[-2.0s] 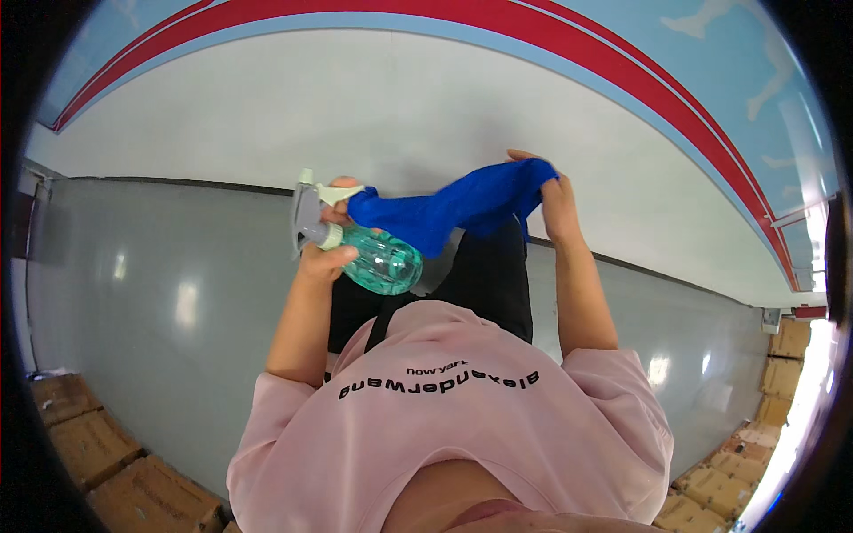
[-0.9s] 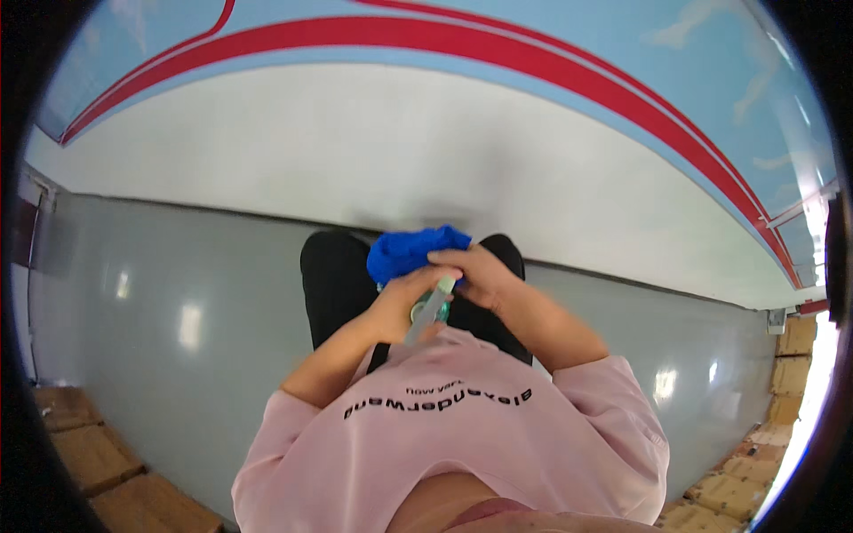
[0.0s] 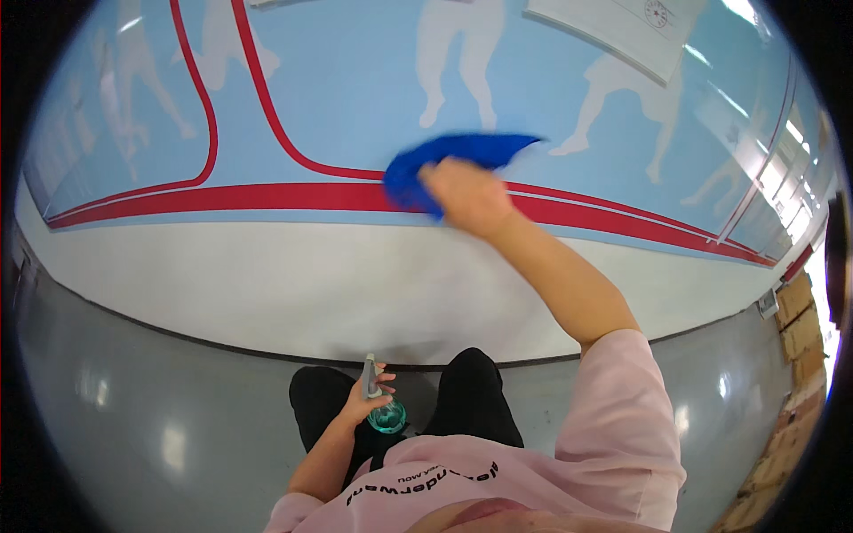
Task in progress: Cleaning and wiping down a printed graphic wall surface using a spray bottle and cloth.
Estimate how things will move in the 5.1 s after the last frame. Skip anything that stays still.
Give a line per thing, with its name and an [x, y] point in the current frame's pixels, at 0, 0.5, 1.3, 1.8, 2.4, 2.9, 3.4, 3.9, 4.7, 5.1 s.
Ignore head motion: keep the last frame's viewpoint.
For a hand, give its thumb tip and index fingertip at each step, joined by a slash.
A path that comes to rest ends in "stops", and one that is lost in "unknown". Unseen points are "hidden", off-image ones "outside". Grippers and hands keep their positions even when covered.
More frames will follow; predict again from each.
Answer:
blue cleaning cloth: [446, 163] [486, 17] [658, 138] [410, 182] [668, 201] [641, 154] [482, 193] [519, 169] [580, 131] [586, 199]
right hand: [443, 198]/[426, 177] [474, 44]/[476, 24] [643, 134]/[661, 123] [396, 209]/[391, 203] [656, 200]/[673, 189] [626, 147]/[644, 137] [460, 214]/[460, 205] [412, 61]/[421, 50] [559, 146]/[565, 121] [561, 211]/[573, 191]

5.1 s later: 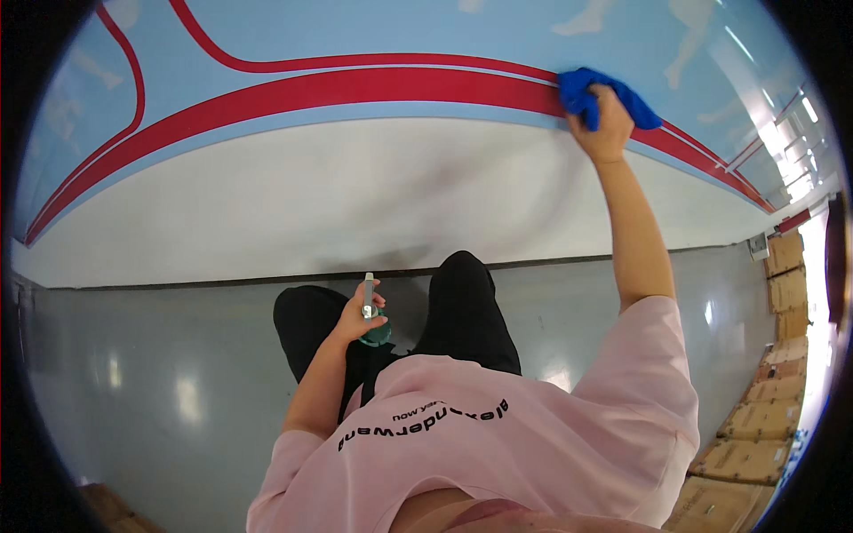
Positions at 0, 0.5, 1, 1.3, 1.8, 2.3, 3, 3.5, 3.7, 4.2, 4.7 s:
blue cleaning cloth: [600, 96] [636, 8] [501, 89] outside [442, 24] outside outside outside [175, 14] outside outside
right hand: [570, 106]/[587, 86] [605, 5]/outside [486, 115]/[476, 107] [501, 19]/[493, 0] [424, 51]/[408, 32] outside outside unknown

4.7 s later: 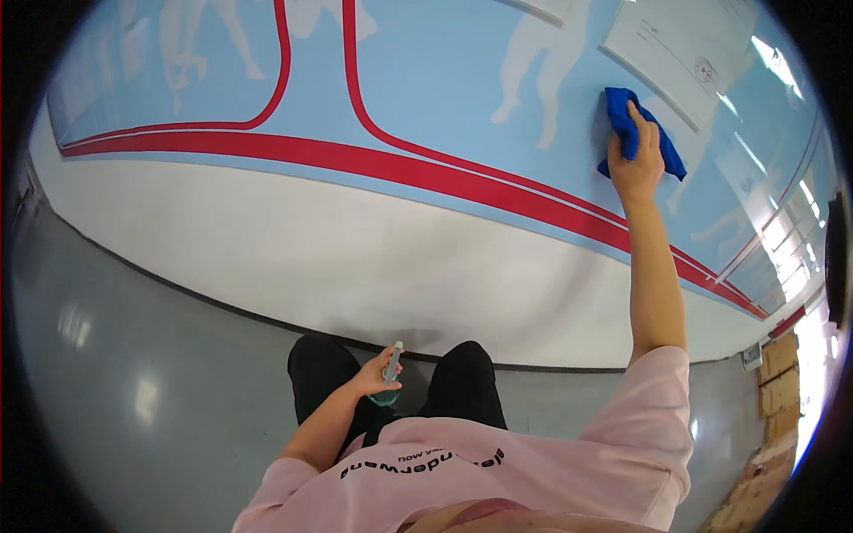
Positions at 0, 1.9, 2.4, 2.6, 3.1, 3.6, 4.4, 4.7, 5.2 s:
blue cleaning cloth: [634, 129] [572, 124] [613, 204] [664, 212] [590, 235] [505, 184] [722, 173] [679, 164] [703, 161]
right hand: [618, 135]/[630, 101] [552, 137]/[558, 101] [599, 219]/[597, 191] [653, 211]/[671, 193] [581, 224]/[605, 218] [478, 203]/[471, 178] [722, 163]/[731, 168] [662, 160]/[685, 136] [695, 157]/[715, 141]

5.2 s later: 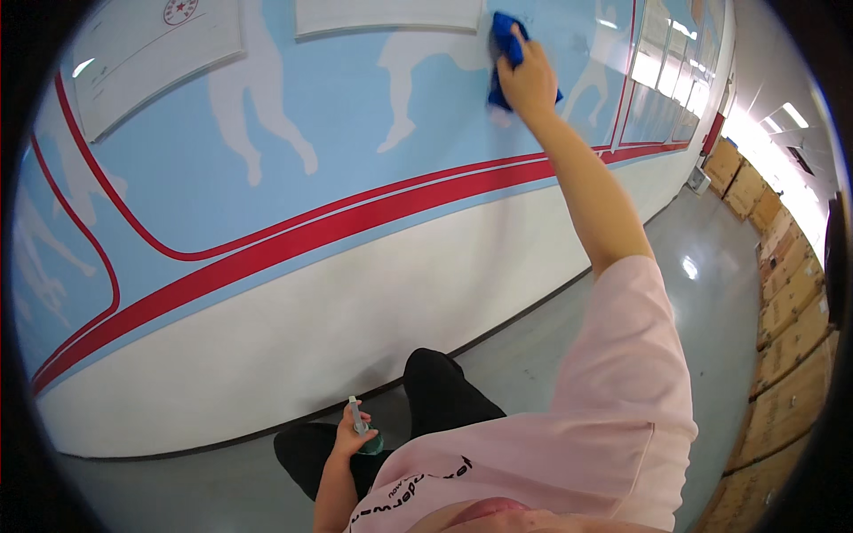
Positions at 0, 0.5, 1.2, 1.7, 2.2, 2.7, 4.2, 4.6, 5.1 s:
blue cleaning cloth: [512, 56] [515, 42] [548, 37] [518, 104] [513, 91] [490, 85] [564, 74] [567, 138] [566, 82]
right hand: [500, 58]/[513, 28] [506, 45]/[519, 15] [547, 20]/[564, 13] [514, 122]/[522, 79] [499, 107]/[498, 67] [480, 97]/[488, 58] [553, 71]/[574, 49] [566, 123]/[580, 116] [556, 75]/[573, 52]

